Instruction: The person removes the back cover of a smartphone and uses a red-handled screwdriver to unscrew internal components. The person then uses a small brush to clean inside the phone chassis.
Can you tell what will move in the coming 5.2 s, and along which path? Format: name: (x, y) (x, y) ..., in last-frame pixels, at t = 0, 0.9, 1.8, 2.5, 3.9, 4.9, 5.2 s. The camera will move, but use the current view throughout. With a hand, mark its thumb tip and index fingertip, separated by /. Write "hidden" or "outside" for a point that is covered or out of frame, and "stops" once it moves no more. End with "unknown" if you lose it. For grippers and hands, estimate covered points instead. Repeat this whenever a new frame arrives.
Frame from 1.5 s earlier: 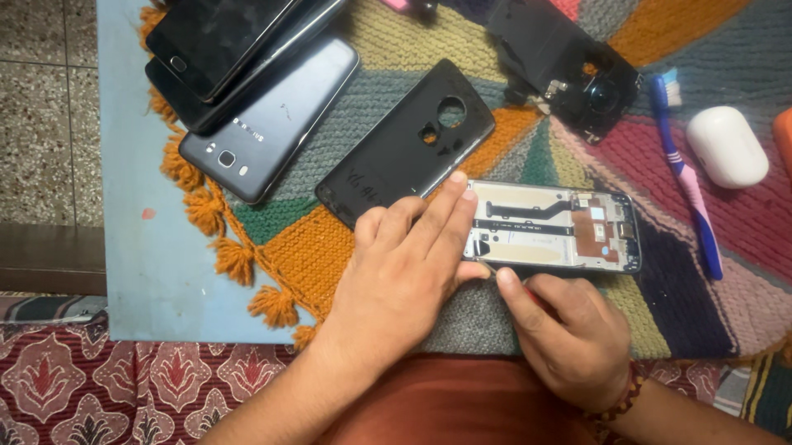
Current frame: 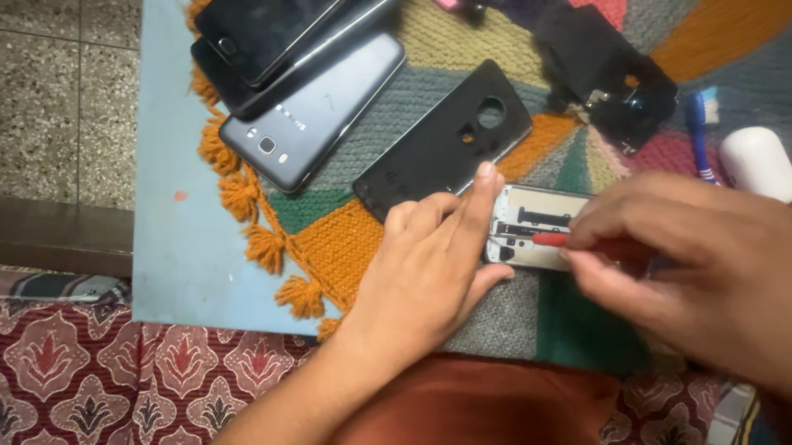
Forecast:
open smartphone chassis: (563, 227) (550, 224) (535, 208) (533, 206) (546, 231) (573, 237) (571, 243)
red-handled screwdriver: (552, 240) (542, 234) hidden hidden (547, 219) (582, 280) (566, 326)
left hand: (506, 280)/(486, 167) (510, 280)/(490, 166) (510, 279)/(492, 167) (509, 279)/(493, 167) (510, 285)/(491, 169) (507, 285)/(494, 175) (502, 294)/(496, 183)
right hand: (576, 265)/(577, 247) (567, 266)/(568, 246) (560, 267)/(532, 220) (575, 265)/(537, 229) (548, 240)/(561, 216) (621, 314)/(599, 281) (596, 350)/(580, 323)

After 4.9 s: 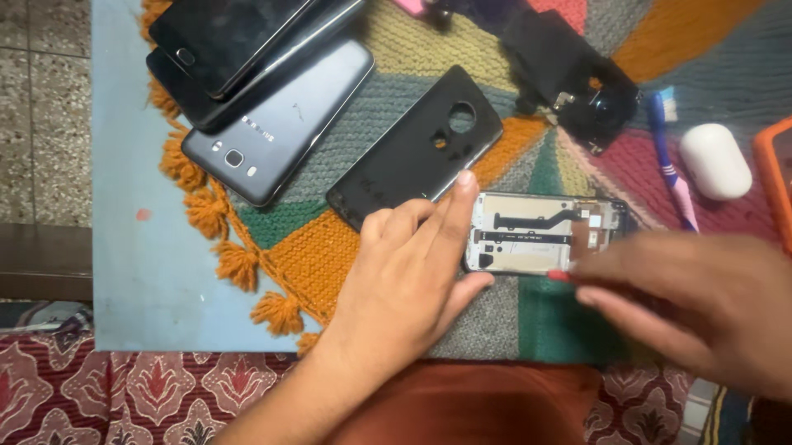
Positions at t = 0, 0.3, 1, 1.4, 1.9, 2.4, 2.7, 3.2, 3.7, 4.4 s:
open smartphone chassis: (548, 235) (547, 241) (539, 230) (544, 227) (534, 227) (540, 221) (539, 221) (538, 227) (538, 225) (532, 212)
red-handled screwdriver: (559, 276) (546, 321) (558, 291) (556, 284) (537, 293) (536, 293) (535, 293) (534, 293) hidden hidden
left hand: (486, 286)/(467, 176) (482, 295)/(470, 184) (459, 303)/(490, 273) (467, 307)/(483, 278) (477, 315)/(469, 281) (478, 309)/(473, 260) (476, 307)/(473, 256) (485, 309)/(470, 242) (483, 308)/(474, 253) (485, 319)/(483, 303)
right hand: (597, 307)/(575, 276) (577, 344)/(559, 318) (580, 307)/(576, 289) (579, 303)/(580, 285) (542, 315)/(542, 289) (504, 303)/(500, 283) (521, 294)/(522, 275) (542, 319)/(545, 296) (505, 314)/(510, 282) (510, 308)/(504, 285)

